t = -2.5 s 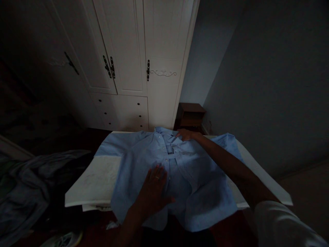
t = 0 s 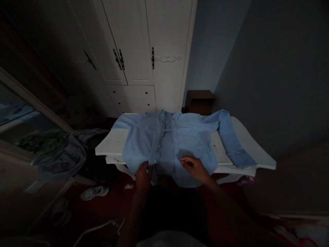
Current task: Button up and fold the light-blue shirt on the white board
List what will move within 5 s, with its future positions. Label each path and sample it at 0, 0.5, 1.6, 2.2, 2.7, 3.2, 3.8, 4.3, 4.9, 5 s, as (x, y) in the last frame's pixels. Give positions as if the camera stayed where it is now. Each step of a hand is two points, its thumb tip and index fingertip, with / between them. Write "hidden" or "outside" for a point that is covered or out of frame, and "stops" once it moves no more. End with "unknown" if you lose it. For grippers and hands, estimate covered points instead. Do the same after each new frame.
light-blue button-up shirt: (169, 143) (168, 143) (163, 144) (162, 144) (162, 144) stops
left hand: (154, 165)/(152, 165) (146, 164)/(146, 163) (144, 177)/(147, 172) (149, 173)/(152, 169) (149, 175)/(152, 171) (157, 173)/(163, 172) (158, 170)/(162, 169) (158, 171)/(162, 170) (159, 175)/(162, 170) (161, 177)/(162, 170)
right hand: (181, 162)/(178, 162) (179, 180)/(180, 175) (178, 181)/(182, 181) (164, 181)/(158, 176) (168, 177)/(161, 177) (162, 176)/(161, 168) (163, 173)/(161, 171) (164, 175)/(159, 175) (162, 174)/(157, 171) (162, 173)/(157, 171)

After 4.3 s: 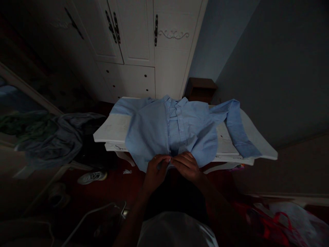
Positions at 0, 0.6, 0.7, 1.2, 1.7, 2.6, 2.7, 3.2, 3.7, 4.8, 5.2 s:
left hand: (168, 160)/(172, 159) (170, 164)/(173, 159) (172, 166)/(172, 159) (167, 162)/(170, 158) (168, 162)/(170, 157) (166, 157)/(170, 157) (167, 158)/(170, 157) (164, 158)/(170, 155) (163, 157)/(169, 154) (164, 157)/(168, 156) (166, 156)/(169, 156)
right hand: (174, 164)/(170, 164) (173, 163)/(169, 160) (173, 162)/(168, 160) (171, 162)/(168, 159) (171, 162)/(168, 159) (170, 159)/(171, 156) (170, 158)/(171, 156) (170, 158)/(169, 157) (168, 157)/(166, 152) (169, 156)/(169, 155) (171, 156)/(170, 155)

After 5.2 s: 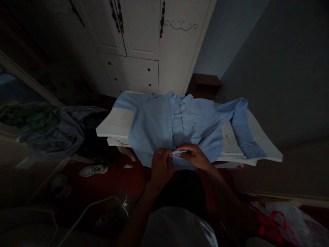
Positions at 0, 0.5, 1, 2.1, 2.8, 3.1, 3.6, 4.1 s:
left hand: (171, 154)/(174, 154) (173, 155)/(175, 155) (172, 157)/(176, 153) (173, 159)/(177, 155) (173, 156)/(175, 155) (174, 157)/(176, 157) (174, 159)/(175, 157) (174, 163)/(174, 160)
right hand: (176, 154)/(175, 153) (178, 153)/(176, 153) (181, 156)/(174, 154) (182, 157)/(176, 154) (180, 156)/(175, 154) (181, 158)/(177, 157) (185, 161)/(182, 160) (177, 163)/(176, 165)

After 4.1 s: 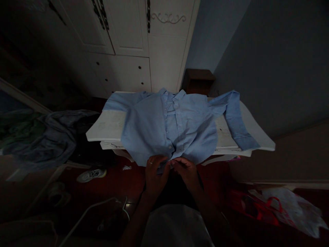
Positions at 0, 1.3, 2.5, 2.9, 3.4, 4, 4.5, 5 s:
left hand: (169, 163)/(168, 159) (139, 157)/(128, 153) (129, 157)/(126, 155) (169, 152)/(168, 148) (168, 148)/(169, 147) (171, 149)/(173, 147) (169, 147)/(172, 145) (170, 148)/(172, 144)
right hand: (172, 161)/(171, 164) (205, 160)/(207, 160) (221, 155)/(220, 150) (179, 152)/(169, 148) (178, 149)/(177, 151) (177, 149)/(173, 151) (175, 148)/(170, 148) (174, 146)/(169, 145)

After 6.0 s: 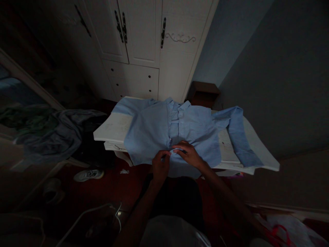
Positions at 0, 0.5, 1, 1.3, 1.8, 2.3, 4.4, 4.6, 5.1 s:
right hand: (174, 151)/(171, 148) (174, 150)/(171, 148) (176, 154)/(172, 149) (178, 154)/(173, 151) (178, 154)/(174, 149) (177, 159)/(174, 158) (209, 169)/(209, 168) (211, 170)/(210, 170) (216, 172)/(217, 171)

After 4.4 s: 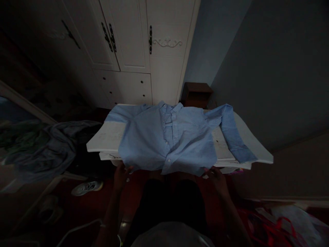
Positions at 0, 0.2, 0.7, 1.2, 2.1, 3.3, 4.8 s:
right hand: (206, 169)/(207, 168) (209, 170)/(208, 170) (213, 172)/(214, 170) (184, 141)/(178, 140) (173, 136)/(170, 136) (171, 144)/(169, 145) (170, 142)/(167, 144)

